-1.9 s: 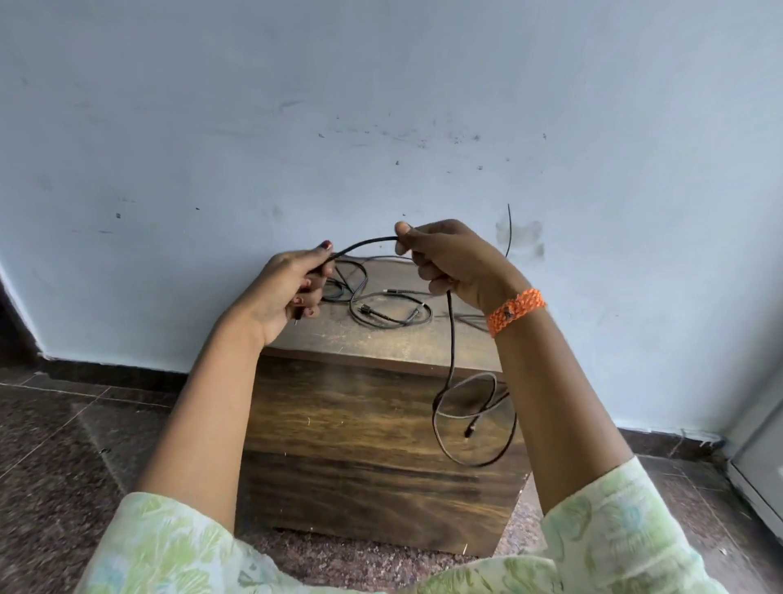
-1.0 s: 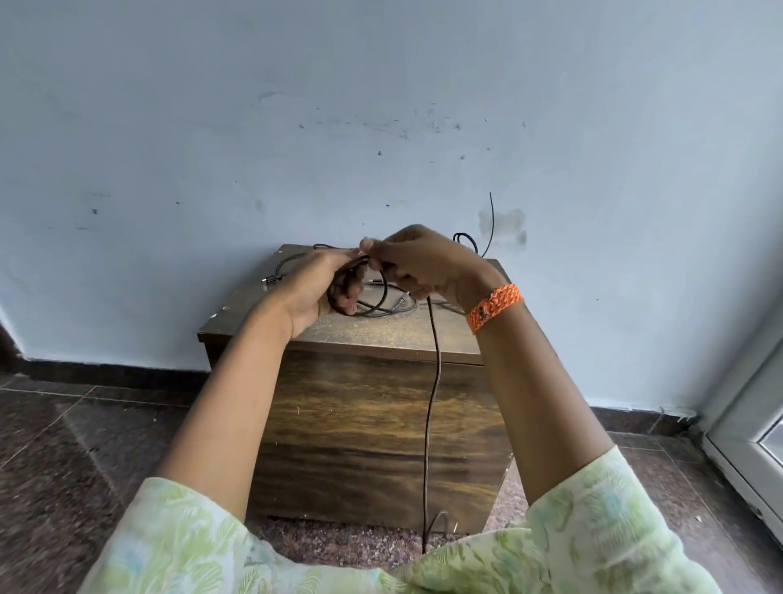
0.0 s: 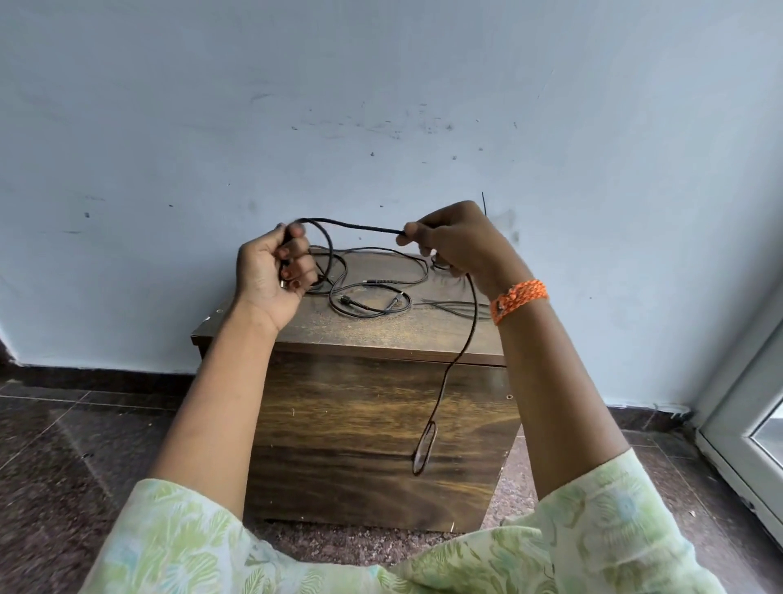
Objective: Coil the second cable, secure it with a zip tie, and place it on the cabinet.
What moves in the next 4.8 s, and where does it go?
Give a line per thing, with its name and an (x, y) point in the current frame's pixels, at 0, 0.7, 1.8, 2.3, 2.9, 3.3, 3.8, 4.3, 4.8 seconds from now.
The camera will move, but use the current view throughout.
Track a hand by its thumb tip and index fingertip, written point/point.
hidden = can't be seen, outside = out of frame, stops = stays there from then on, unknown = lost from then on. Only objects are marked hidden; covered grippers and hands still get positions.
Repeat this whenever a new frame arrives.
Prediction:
black cable: (355, 228) (341, 232) (382, 277) (356, 245) (339, 265) (373, 313) (354, 286) (305, 275) (336, 281)
left hand: (293, 232)/(296, 235) (273, 248)/(290, 255) (361, 259)/(374, 264) (313, 222)/(320, 234) (314, 231)/(326, 242) (369, 273)/(372, 279) (344, 250)/(333, 267) (265, 277)/(267, 269) (310, 243)/(324, 263)
right hand: (407, 224)/(399, 241) (400, 217)/(405, 224) (376, 244)/(390, 259) (451, 227)/(459, 237) (387, 278)/(403, 282) (375, 254)/(412, 268) (458, 231)/(470, 246) (467, 286)/(489, 309) (446, 284)/(459, 283)

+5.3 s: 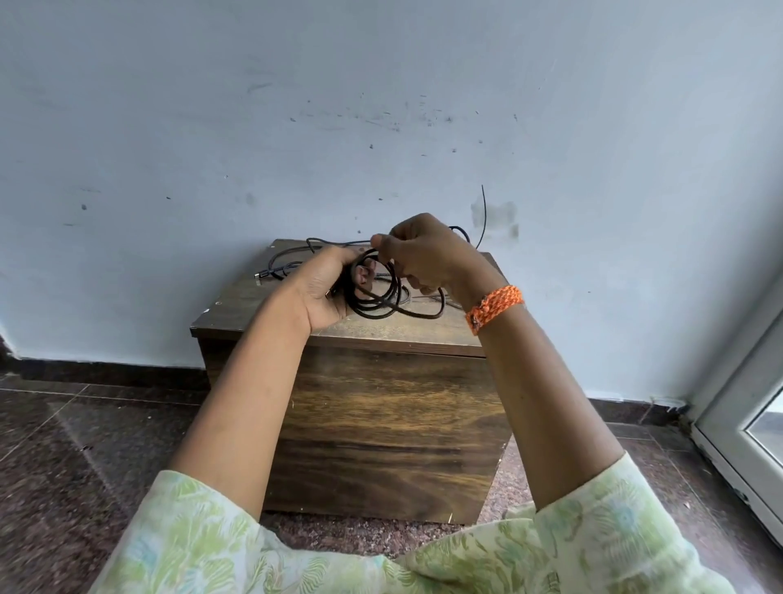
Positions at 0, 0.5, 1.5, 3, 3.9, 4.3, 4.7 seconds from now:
black cable: (377, 289) (389, 301) (370, 281) (391, 272) (399, 305) (392, 299) (359, 280)
black zip tie: hidden hidden hidden hidden (444, 287) (430, 272) (413, 229)
left hand: (370, 261)/(375, 262) (373, 259)/(376, 268) (360, 249)/(356, 258) (380, 239)/(392, 243) (381, 282)/(394, 280) (377, 280)/(384, 273) (335, 266)/(341, 256)
right hand: (376, 238)/(389, 267) (387, 228)/(398, 223) (448, 234)/(467, 237) (411, 237)/(412, 236) (471, 293)/(471, 297) (455, 283)/(452, 282) (443, 230)/(441, 244)

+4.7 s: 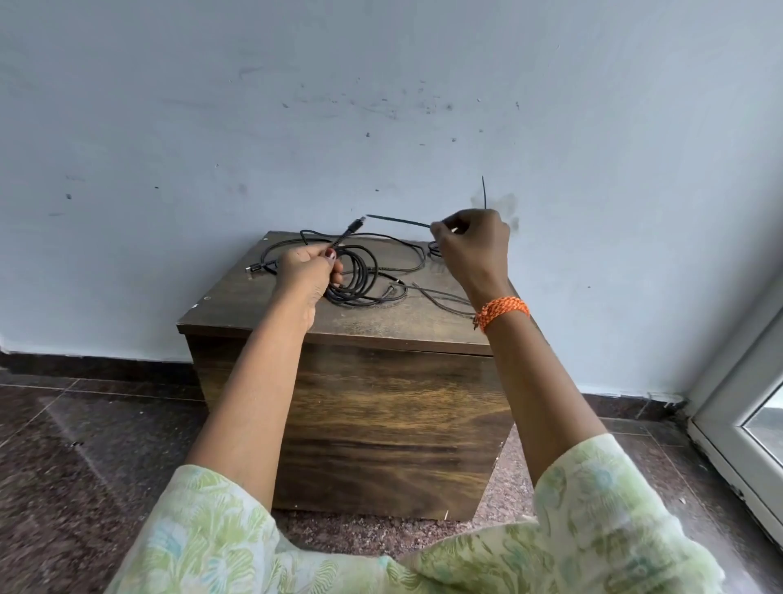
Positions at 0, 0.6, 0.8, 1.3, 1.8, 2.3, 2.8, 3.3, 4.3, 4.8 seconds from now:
black cable: (354, 274) (307, 248) (345, 236) (351, 246) (330, 299) (351, 283) (357, 284) (351, 280) (357, 283) (358, 285)
black zip tie: (410, 222) (363, 213) (346, 210) (305, 202) (344, 225) (380, 247) (362, 234) (376, 247) (369, 243) (359, 237)
left hand: (328, 260)/(335, 249) (279, 241)/(284, 227) (321, 234)/(333, 221) (309, 223)/(314, 224) (305, 233)/(319, 252) (340, 245)/(347, 249) (348, 242)/(349, 248) (340, 243)/(341, 250) (349, 242)/(352, 239) (351, 245)/(357, 240)
right hand: (441, 223)/(439, 238) (345, 248)/(352, 265) (337, 252)/(340, 281) (327, 263)/(323, 265) (303, 222)/(291, 239) (379, 216)/(372, 221) (387, 226)/(375, 226) (379, 231)/(373, 231) (376, 228)/(362, 227) (369, 230)/(363, 228)

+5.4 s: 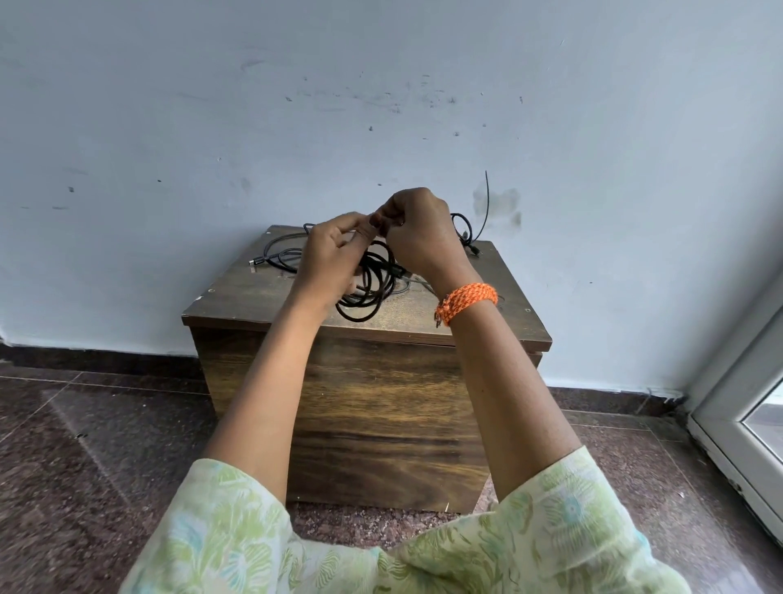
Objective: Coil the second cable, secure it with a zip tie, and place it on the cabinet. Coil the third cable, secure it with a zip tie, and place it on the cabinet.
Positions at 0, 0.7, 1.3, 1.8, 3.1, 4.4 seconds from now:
black cable: (369, 279) (362, 285) (391, 306) (376, 285) (458, 208) (447, 263)
black zip tie: (373, 230) (370, 251) (432, 220) (338, 199) (498, 192) (531, 251)
left hand: (374, 213)/(390, 224) (374, 235)/(375, 249) (405, 268)/(406, 278) (362, 228)/(371, 233) (392, 187)/(367, 176) (387, 286)/(381, 284)
right hand: (397, 227)/(381, 225) (356, 213)/(362, 226) (426, 210)/(412, 216) (371, 244)/(373, 251) (480, 213)/(476, 222) (477, 246)/(468, 248)

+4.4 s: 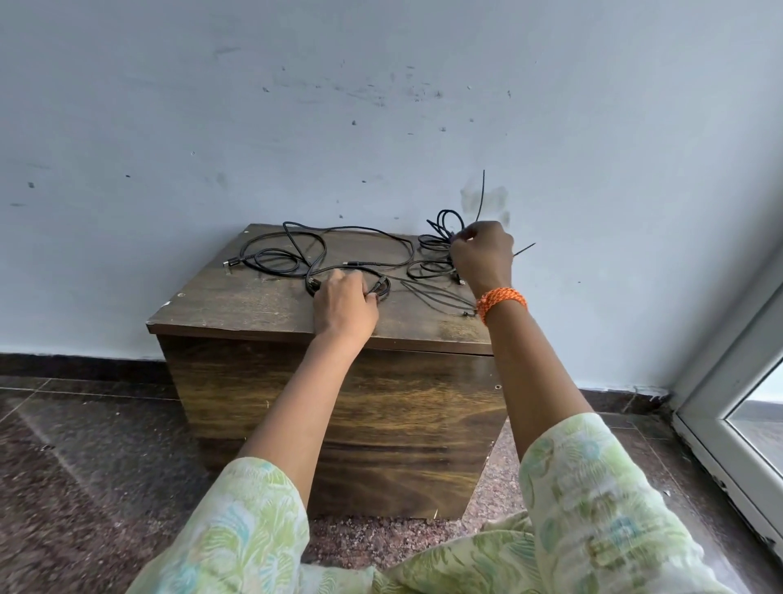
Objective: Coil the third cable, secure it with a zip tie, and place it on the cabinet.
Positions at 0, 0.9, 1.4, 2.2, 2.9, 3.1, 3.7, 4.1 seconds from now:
black cable: (434, 266) (475, 264) stops
black cable: (302, 241) (291, 234) (293, 219) (311, 211) (348, 147) (338, 151) (360, 240) (341, 232)
left hand: (371, 289)/(365, 286) (290, 271)/(281, 288) (286, 266)/(280, 270) (289, 233)/(280, 250) (359, 143)/(373, 151) (348, 127)/(352, 131) (313, 207)/(334, 217) (274, 173)/(302, 160)
right hand: (465, 247)/(456, 249) (379, 253)/(366, 250) (367, 205)/(355, 196) (372, 207)/(373, 194) (318, 194)/(316, 201) (322, 181)/(313, 197) (403, 210)/(410, 204) (385, 266)/(387, 265)

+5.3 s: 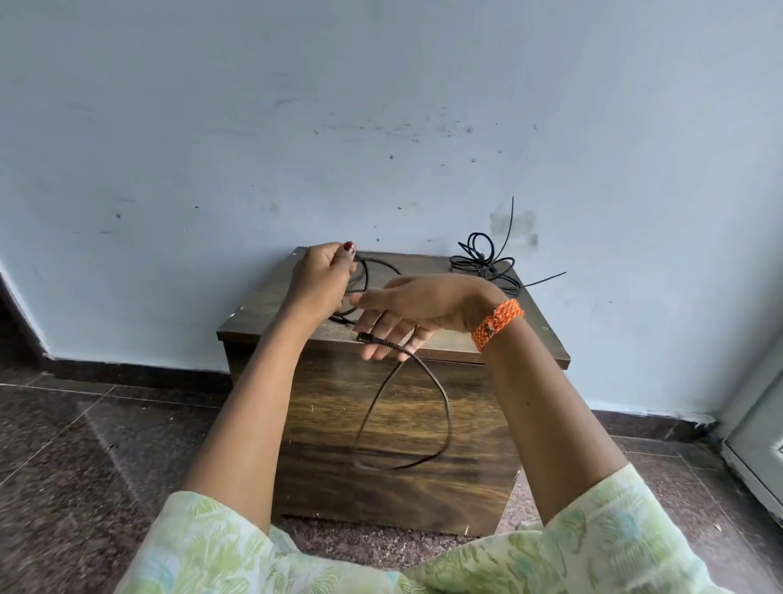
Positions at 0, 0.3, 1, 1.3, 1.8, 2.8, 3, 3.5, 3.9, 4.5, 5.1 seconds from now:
black cable: (367, 300) (397, 293) (396, 250) (384, 251) (402, 263) (392, 228) (387, 228) (387, 251) (408, 288) (340, 199) (407, 312)
left hand: (351, 243)/(355, 273) (366, 240)/(374, 265) (359, 233)/(370, 243) (353, 236)/(364, 251) (374, 247)/(380, 261) (343, 239)/(353, 250) (339, 238)/(345, 252) (354, 241)/(359, 253) (387, 258)/(396, 269) (291, 194)/(289, 204) (392, 276)/(394, 281)
right hand: (356, 290)/(367, 335) (376, 248)/(387, 262) (411, 231)/(401, 247) (408, 223)/(408, 230) (397, 234)/(399, 239) (500, 204)/(495, 205) (513, 203)/(514, 208) (478, 241)/(495, 249) (388, 248)/(402, 272) (505, 192)/(503, 227) (370, 266)/(405, 289)

